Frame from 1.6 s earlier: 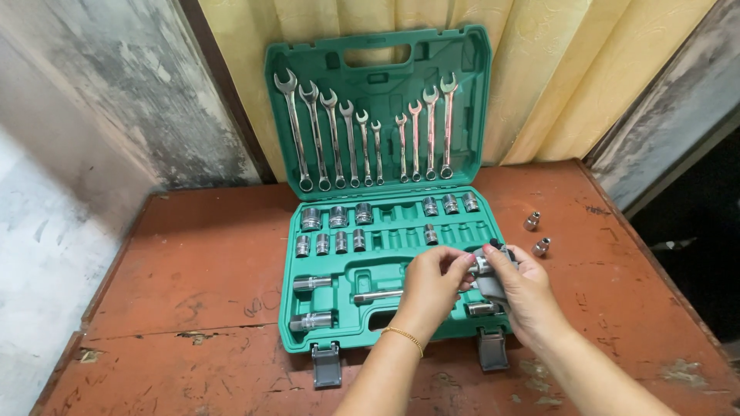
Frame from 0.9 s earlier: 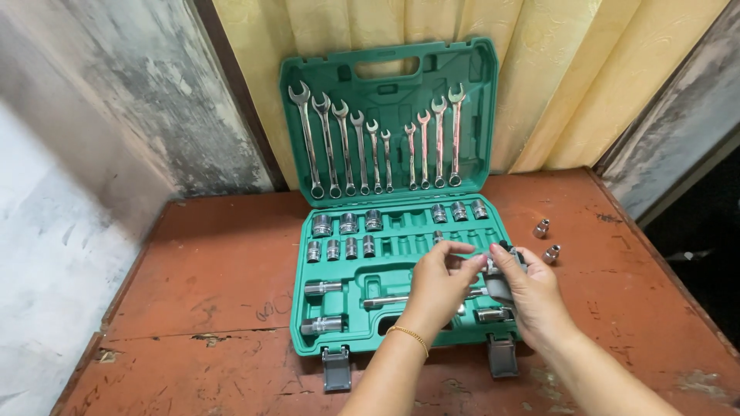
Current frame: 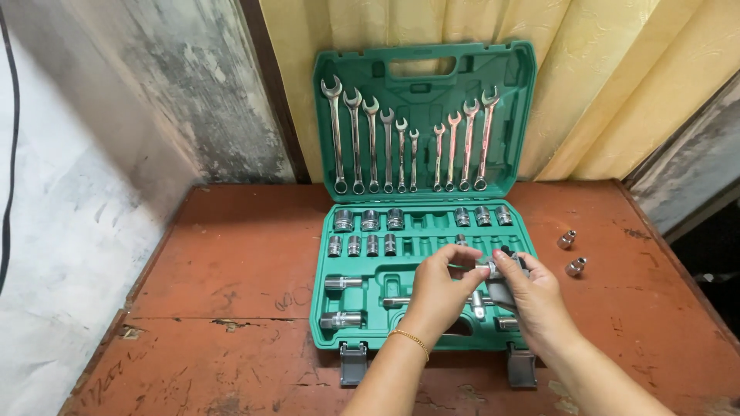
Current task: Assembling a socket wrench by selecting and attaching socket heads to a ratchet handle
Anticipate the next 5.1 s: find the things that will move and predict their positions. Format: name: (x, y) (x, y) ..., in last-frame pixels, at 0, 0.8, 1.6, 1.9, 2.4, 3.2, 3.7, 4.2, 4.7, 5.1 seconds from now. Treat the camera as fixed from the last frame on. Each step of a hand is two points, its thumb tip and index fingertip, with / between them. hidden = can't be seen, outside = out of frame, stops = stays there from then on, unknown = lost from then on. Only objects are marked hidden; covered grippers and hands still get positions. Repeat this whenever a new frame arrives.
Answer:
grey tool body with black tip: (504, 284) (507, 273) (507, 260) stops
small chrome socket: (489, 270) (489, 263) (496, 249) stops
left hand: (488, 269)/(482, 260) (482, 249)/(480, 269) (494, 244)/(489, 243) (497, 235)/(490, 249) (501, 248)/(494, 242) (498, 244)/(492, 245) (494, 240)/(491, 244) (502, 251)/(497, 244) (500, 255)/(491, 236) (501, 253)/(491, 234)
right hand: (497, 253)/(499, 259) (498, 246)/(504, 253) (501, 230)/(501, 241) (504, 229)/(507, 238) (506, 231)/(507, 240) (503, 231)/(503, 239) (502, 231)/(501, 240) (505, 228)/(509, 240) (503, 231)/(502, 238) (505, 229)/(503, 235)

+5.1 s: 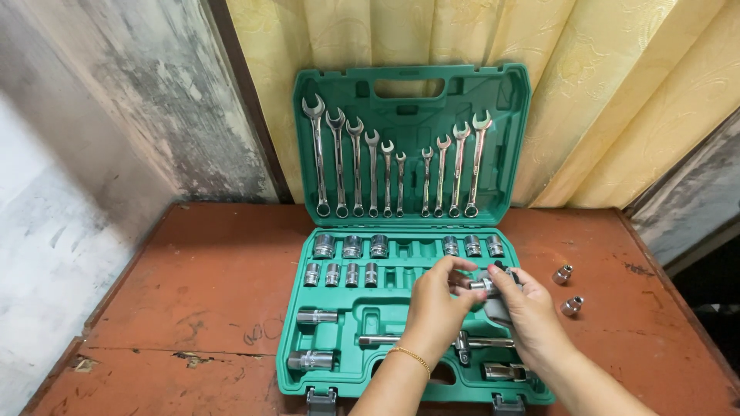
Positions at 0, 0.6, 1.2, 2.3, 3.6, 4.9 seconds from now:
grey tool body with black tip: (499, 299) (497, 298) (502, 297) (499, 295) (485, 290) (496, 294)
left hand: (486, 296)/(476, 273) (488, 288)/(476, 276) (492, 293)/(480, 275) (483, 276)/(461, 276) (464, 267)/(457, 284) (479, 280)/(472, 279)

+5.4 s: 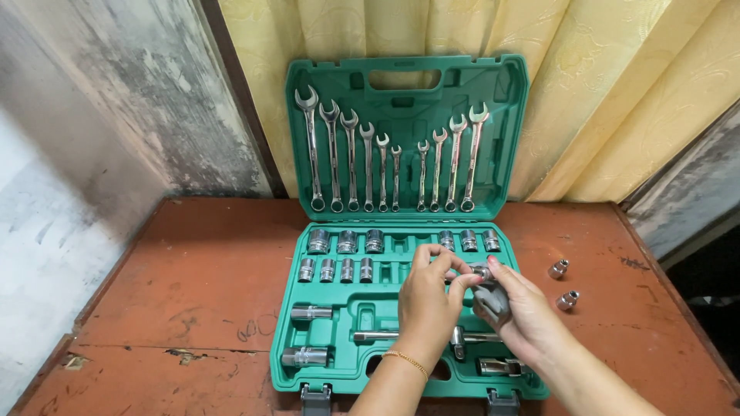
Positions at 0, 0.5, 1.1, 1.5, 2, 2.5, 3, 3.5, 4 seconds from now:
small chrome socket: (480, 273) (477, 270) (473, 280) (480, 280) (483, 282) (483, 282) (484, 284) (481, 284) (476, 287)
left hand: (477, 276)/(467, 279) (474, 273)/(464, 275) (464, 261)/(459, 300) (474, 271)/(461, 285) (480, 273)/(474, 282) (477, 272)/(474, 280) (481, 273)/(475, 282) (483, 285)/(474, 276) (474, 294)/(470, 279)

